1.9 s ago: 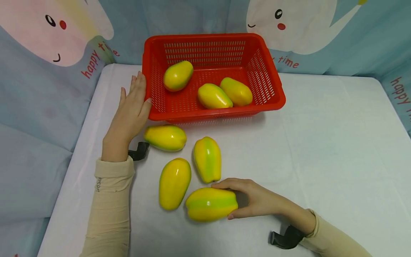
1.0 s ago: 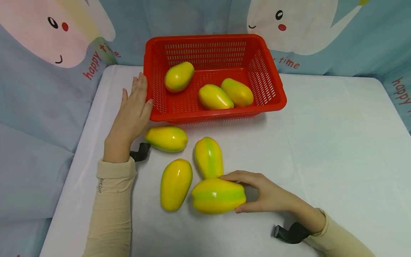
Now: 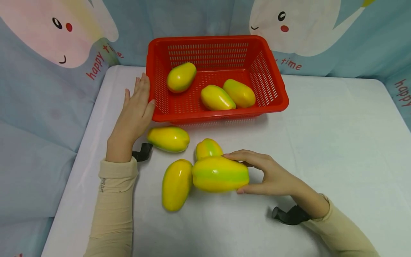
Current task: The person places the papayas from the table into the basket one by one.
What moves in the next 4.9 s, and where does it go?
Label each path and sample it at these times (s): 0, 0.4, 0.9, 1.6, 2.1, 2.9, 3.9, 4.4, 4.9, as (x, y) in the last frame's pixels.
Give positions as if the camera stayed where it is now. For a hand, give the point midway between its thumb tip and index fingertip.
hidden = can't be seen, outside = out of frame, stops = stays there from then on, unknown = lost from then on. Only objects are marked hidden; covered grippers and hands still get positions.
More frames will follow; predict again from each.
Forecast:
yellow-green papaya: (220, 175) (216, 163) (210, 147) (202, 117) (197, 96) (187, 91) (188, 104) stops
right hand: (227, 176) (223, 166) (218, 151) (209, 121) (203, 98) (188, 89) (189, 101) (190, 98) (193, 96)

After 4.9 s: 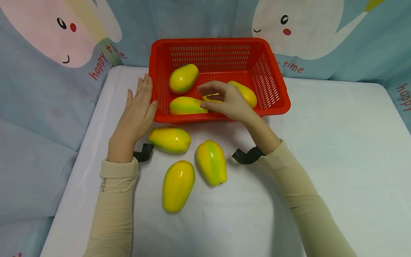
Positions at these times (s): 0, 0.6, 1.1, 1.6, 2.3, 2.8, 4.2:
yellow-green papaya: (212, 163) (212, 163) (212, 163) (212, 163) (213, 162) (217, 156) (215, 156)
right hand: (195, 97) (202, 115) (207, 137) (211, 154) (214, 156) (214, 152) (206, 157)

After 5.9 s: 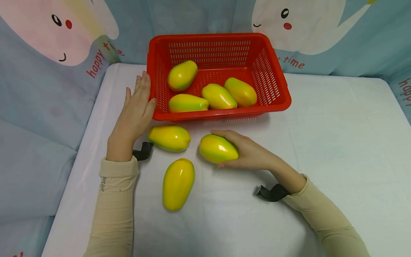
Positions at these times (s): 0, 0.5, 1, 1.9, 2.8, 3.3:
yellow-green papaya: (219, 149) (223, 147) (227, 144) (233, 114) (221, 70) (212, 62)
right hand: (211, 150) (216, 148) (219, 145) (225, 111) (212, 63) (200, 56)

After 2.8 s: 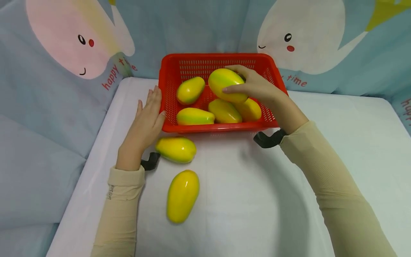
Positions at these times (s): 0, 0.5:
yellow-green papaya: (228, 85) (220, 78)
right hand: (220, 78) (209, 72)

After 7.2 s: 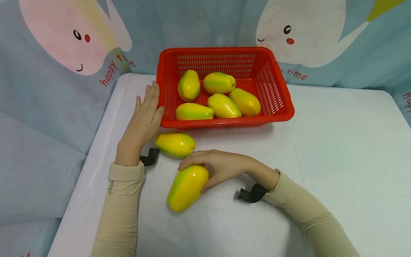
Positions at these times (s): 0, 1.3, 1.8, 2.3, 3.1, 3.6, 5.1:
yellow-green papaya: (187, 188) (211, 141) (234, 106) (256, 85) (265, 84) (240, 78) (240, 78)
right hand: (185, 184) (214, 138) (238, 104) (260, 82) (266, 80) (265, 83) (236, 106)

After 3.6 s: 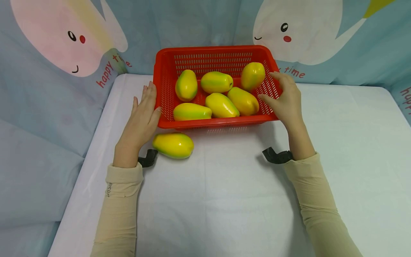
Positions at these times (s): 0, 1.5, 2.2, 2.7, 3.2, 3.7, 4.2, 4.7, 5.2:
yellow-green papaya: (173, 145) (173, 145) (173, 145) (173, 145) (172, 146) (176, 148) (186, 149) (200, 128) (208, 95)
right hand: (263, 81) (234, 105) (192, 149) (182, 147) (174, 145) (177, 147) (188, 148) (207, 127) (211, 94)

